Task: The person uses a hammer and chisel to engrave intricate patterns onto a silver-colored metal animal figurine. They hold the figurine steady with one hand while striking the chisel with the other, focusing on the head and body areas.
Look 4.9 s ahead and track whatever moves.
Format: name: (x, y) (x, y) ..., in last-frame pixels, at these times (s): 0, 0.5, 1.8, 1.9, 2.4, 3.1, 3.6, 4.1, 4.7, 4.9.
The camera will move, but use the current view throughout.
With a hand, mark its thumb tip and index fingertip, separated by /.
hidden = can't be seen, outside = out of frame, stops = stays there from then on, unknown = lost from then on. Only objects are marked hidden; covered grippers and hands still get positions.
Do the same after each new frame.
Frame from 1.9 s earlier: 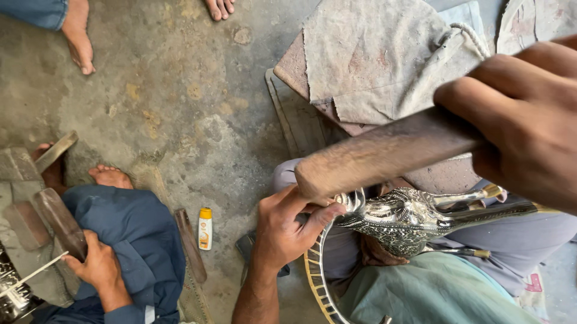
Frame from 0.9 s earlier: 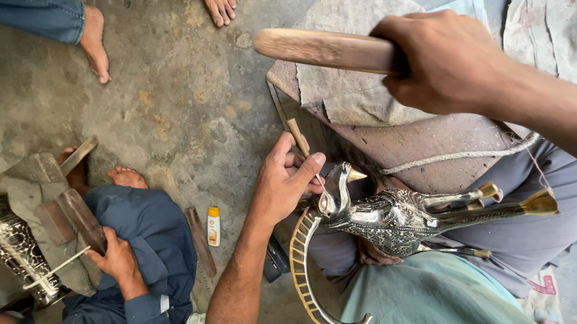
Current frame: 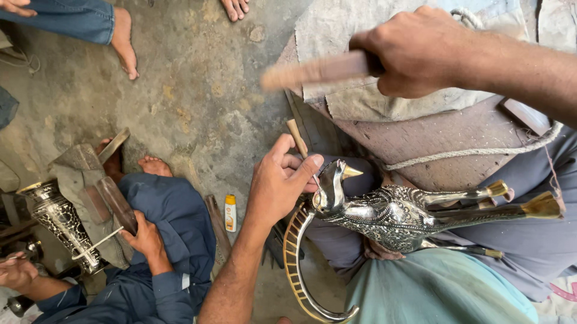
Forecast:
flat wooden mallet stick: (361, 65) (400, 76) (455, 117) (437, 142) (451, 182) (427, 222) (431, 218) (413, 185) (508, 54) (527, 42)
small wooden-handled chisel: (301, 146) (305, 145) (327, 148) (333, 149) (346, 158) (247, 175) (238, 179) (246, 178) (292, 136) (308, 136)
engraved silver ibex figurine: (392, 216) (392, 216) (392, 216) (392, 216) (392, 216) (388, 224) (381, 224) (371, 220) stops
left hand: (318, 156)/(308, 155) (322, 159)/(310, 154) (338, 168)/(319, 159) (344, 170)/(324, 156) (352, 183)/(333, 168) (268, 181)/(260, 174) (254, 179)/(251, 175) (260, 180)/(258, 175) (301, 154)/(302, 138) (316, 158)/(318, 141)
right hand: (390, 75)/(368, 60) (424, 81)/(403, 75) (425, 160)/(446, 103) (424, 184)/(428, 127) (440, 218)/(455, 160) (440, 255)/(425, 189) (440, 251)/(422, 185) (436, 208)/(394, 147) (506, 115)/(493, 26) (511, 105)/(521, 51)

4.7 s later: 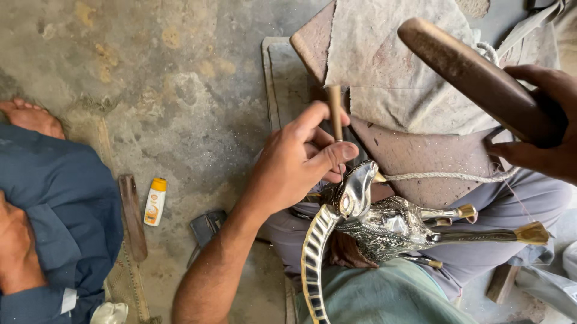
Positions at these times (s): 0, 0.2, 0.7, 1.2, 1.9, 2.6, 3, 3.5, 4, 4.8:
flat wooden mallet stick: (514, 103) (521, 99) (490, 116) (476, 110) (469, 98) (463, 67) (450, 83) (447, 81) (453, 46) (387, 36)
small wooden-handled chisel: (337, 121) (358, 127) (370, 134) (363, 134) (361, 135) (353, 136) (350, 139) (345, 140) (328, 145) (316, 144)
left hand: (353, 148)/(342, 127) (370, 156)/(361, 136) (374, 168)/(368, 141) (362, 162)/(358, 147) (368, 168)/(361, 145) (366, 170)/(348, 159) (363, 171)/(347, 163) (361, 171)/(344, 162) (350, 169)/(330, 163) (341, 167)/(326, 161)
right hand: (495, 150)/(509, 77) (493, 143)/(511, 103) (504, 146)/(491, 99) (500, 139)/(478, 101) (492, 129)/(479, 100) (457, 110)/(455, 54) (496, 96)/(460, 75) (486, 90)/(445, 70) (442, 89)/(451, 51) (436, 52)/(403, 39)

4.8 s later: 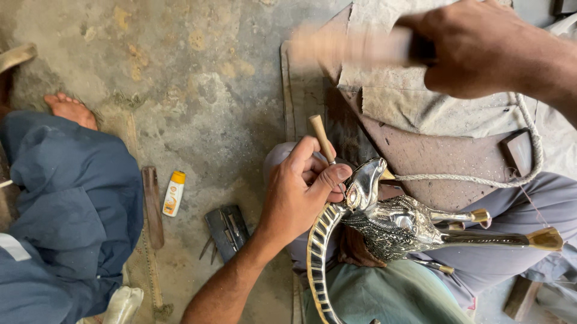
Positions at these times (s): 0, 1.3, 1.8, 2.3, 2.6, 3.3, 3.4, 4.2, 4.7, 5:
flat wooden mallet stick: (397, 47) (533, 149) (551, 171) (487, 105) (476, 91) (461, 69) (456, 67) (469, 89) (500, 128) (488, 139)
small wooden-handled chisel: (325, 144) (296, 155) (397, 115) (397, 109) (383, 111) (368, 113) (369, 113) (376, 128) (386, 138) (391, 146)
left hand: (347, 166)/(333, 160) (320, 165)/(308, 153) (404, 142)/(386, 118) (397, 139)/(387, 116) (390, 137)/(374, 120) (377, 138)/(360, 130) (378, 139)/(360, 132) (387, 153)/(366, 142) (390, 164)/(377, 144) (394, 172)/(382, 154)
right hand: (444, 62)/(412, 50) (508, 178)/(532, 148) (502, 199)/(529, 194) (494, 135)/(492, 101) (490, 120)/(491, 93) (480, 94)/(474, 71) (479, 97)/(470, 78) (492, 116)/(487, 84) (505, 160)/(514, 116) (487, 186)/(500, 136)

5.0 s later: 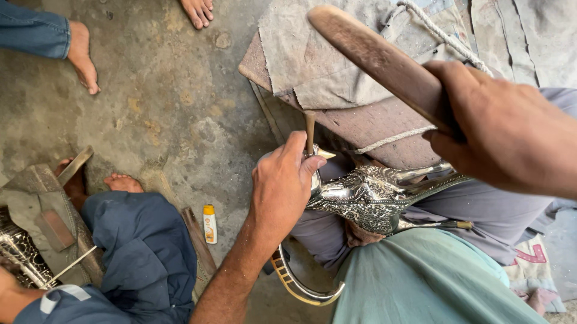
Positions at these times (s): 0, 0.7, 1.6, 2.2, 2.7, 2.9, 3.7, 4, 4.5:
flat wooden mallet stick: (419, 90) (447, 142) (463, 220) (519, 176) (527, 67) (434, 17) (322, 4) outside (409, 31)
small wooden-handled chisel: (310, 137) (324, 146) (355, 192) (262, 161) (278, 109) (283, 107) (271, 111) (278, 106) (308, 93)
left hand: (323, 158)/(304, 147) (328, 172)/(315, 154) (324, 194)/(351, 179) (286, 168)/(284, 161) (300, 120)/(282, 114) (303, 120)/(284, 112) (294, 115)/(274, 121) (301, 115)/(281, 117) (322, 118)/(304, 101)
right hand: (440, 137)/(434, 81) (442, 189)/(456, 121) (435, 231)/(466, 208) (481, 211)/(511, 193) (484, 125)/(506, 88) (437, 61)/(448, 8) (367, 15)/(350, 4) (379, 10)/outside (431, 54)/(415, 23)

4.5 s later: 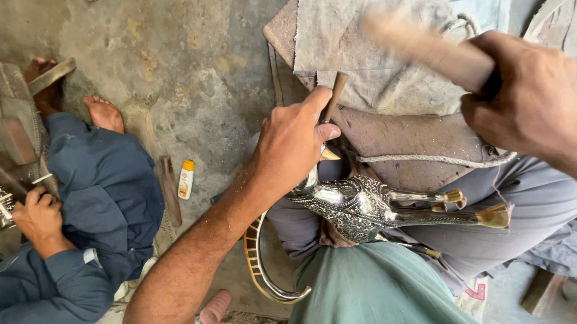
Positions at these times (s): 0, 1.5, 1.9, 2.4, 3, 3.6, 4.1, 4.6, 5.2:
flat wooden mallet stick: (460, 65) (293, 41) (398, 21) (446, 60) (496, 118) (570, 137) (487, 119) (475, 121) (479, 126)
small wooden-handled chisel: (334, 99) (275, 127) (292, 130) (332, 107) (228, 213) (227, 233) (203, 238) (218, 252) (218, 240)
left hand: (340, 131)/(326, 107) (302, 134)/(284, 130) (317, 137)/(297, 125) (340, 140)/(320, 122) (261, 209)/(245, 204) (265, 240)/(246, 227) (235, 236)/(217, 226) (255, 246)/(235, 238) (249, 237)/(231, 233)
right hand: (473, 97)/(469, 58) (343, 30)/(326, 18) (421, 55)/(415, 18) (471, 95)/(465, 63) (475, 138)/(505, 119) (530, 135)/(550, 128) (450, 140)/(470, 131) (449, 144)/(471, 122) (443, 134)/(454, 112)

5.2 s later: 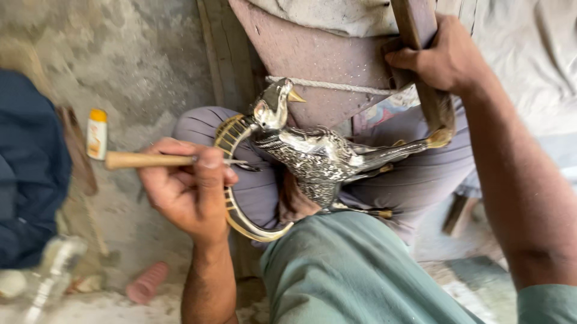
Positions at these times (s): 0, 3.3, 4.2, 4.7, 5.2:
flat wooden mallet stick: (426, 50) hidden (411, 28) (413, 27) outside
small wooden-handled chisel: (167, 160) (275, 49) (301, 62) (256, 65) (260, 64)
left hand: (209, 154)/(184, 154) (299, 70)/(273, 58) (310, 91)/(294, 76) (283, 81)/(259, 72) (287, 81)/(264, 78)
right hand: (396, 58)/(404, 39) outside/(407, 4) (412, 72)/(410, 41) (422, 57)/(422, 17) outside

